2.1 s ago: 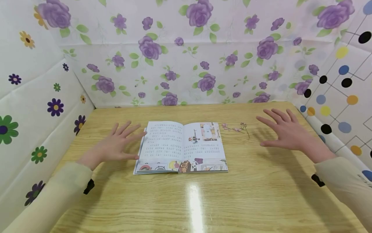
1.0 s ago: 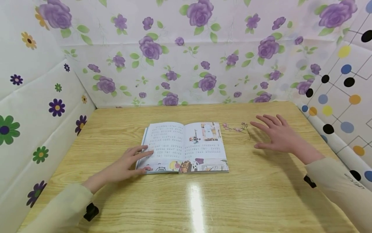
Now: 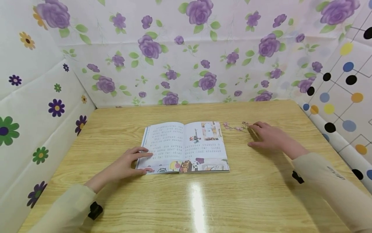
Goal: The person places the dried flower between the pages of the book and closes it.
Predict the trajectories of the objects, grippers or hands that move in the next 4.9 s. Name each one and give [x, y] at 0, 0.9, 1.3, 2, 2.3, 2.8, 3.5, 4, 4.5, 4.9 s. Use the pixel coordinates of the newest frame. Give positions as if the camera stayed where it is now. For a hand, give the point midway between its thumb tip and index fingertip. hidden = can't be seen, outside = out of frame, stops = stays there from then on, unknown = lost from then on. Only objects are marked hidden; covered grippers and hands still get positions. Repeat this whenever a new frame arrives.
dark dried flower sprig: [246, 126] [245, 125] [244, 125] [243, 128] [246, 123] [246, 119] [238, 115] [218, 120] [202, 125] [196, 130]
right hand: [245, 134] [246, 134] [249, 132] [250, 131] [251, 130] [253, 127] [245, 123] [228, 125] [212, 129] [205, 135]

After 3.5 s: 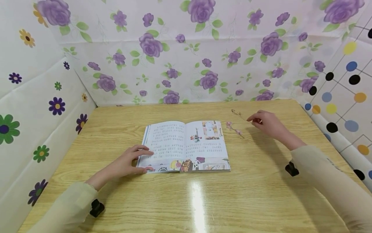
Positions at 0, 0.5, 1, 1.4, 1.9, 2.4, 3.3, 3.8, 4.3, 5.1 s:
dark dried flower sprig: [239, 115] [219, 120] [203, 124] [197, 129] [192, 136] stops
right hand: [246, 122] [229, 124] [213, 129] [206, 135] [201, 140] [200, 143] [201, 144] [201, 145] [202, 142] [211, 131]

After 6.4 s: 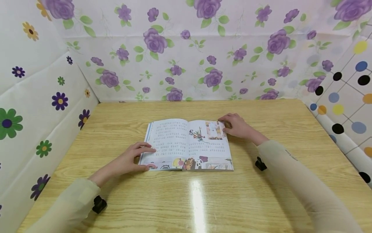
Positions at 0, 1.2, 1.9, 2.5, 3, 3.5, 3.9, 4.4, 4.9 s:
right hand: [218, 124] [218, 124] [218, 125] [218, 125] [218, 120] [217, 116] [210, 111] [196, 105] [182, 103]

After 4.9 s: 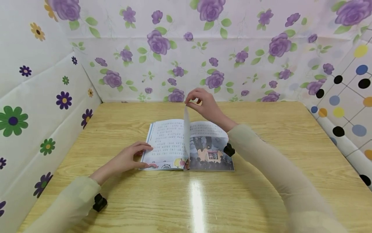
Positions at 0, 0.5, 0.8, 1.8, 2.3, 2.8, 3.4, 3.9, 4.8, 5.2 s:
right hand: [184, 104] [169, 106] [161, 110] [153, 125] [153, 128] [153, 129] [156, 130] [157, 130] [162, 121] [175, 115]

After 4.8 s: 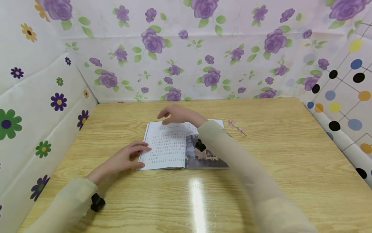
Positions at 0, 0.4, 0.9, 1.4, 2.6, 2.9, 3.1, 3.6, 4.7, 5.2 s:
right hand: [159, 121] [172, 114] [202, 113] [226, 119] [243, 132] [243, 135] [243, 135] [242, 135] [243, 134] [240, 132]

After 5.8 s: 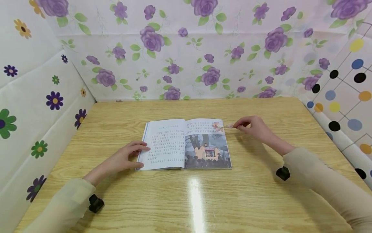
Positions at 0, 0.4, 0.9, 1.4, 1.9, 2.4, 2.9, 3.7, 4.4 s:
pink dried flower sprig: [222, 127] [208, 136] [200, 140] [196, 142] stops
right hand: [232, 127] [219, 132] [210, 135] [208, 137] [208, 140] [209, 142] [210, 141] [220, 141] [223, 145]

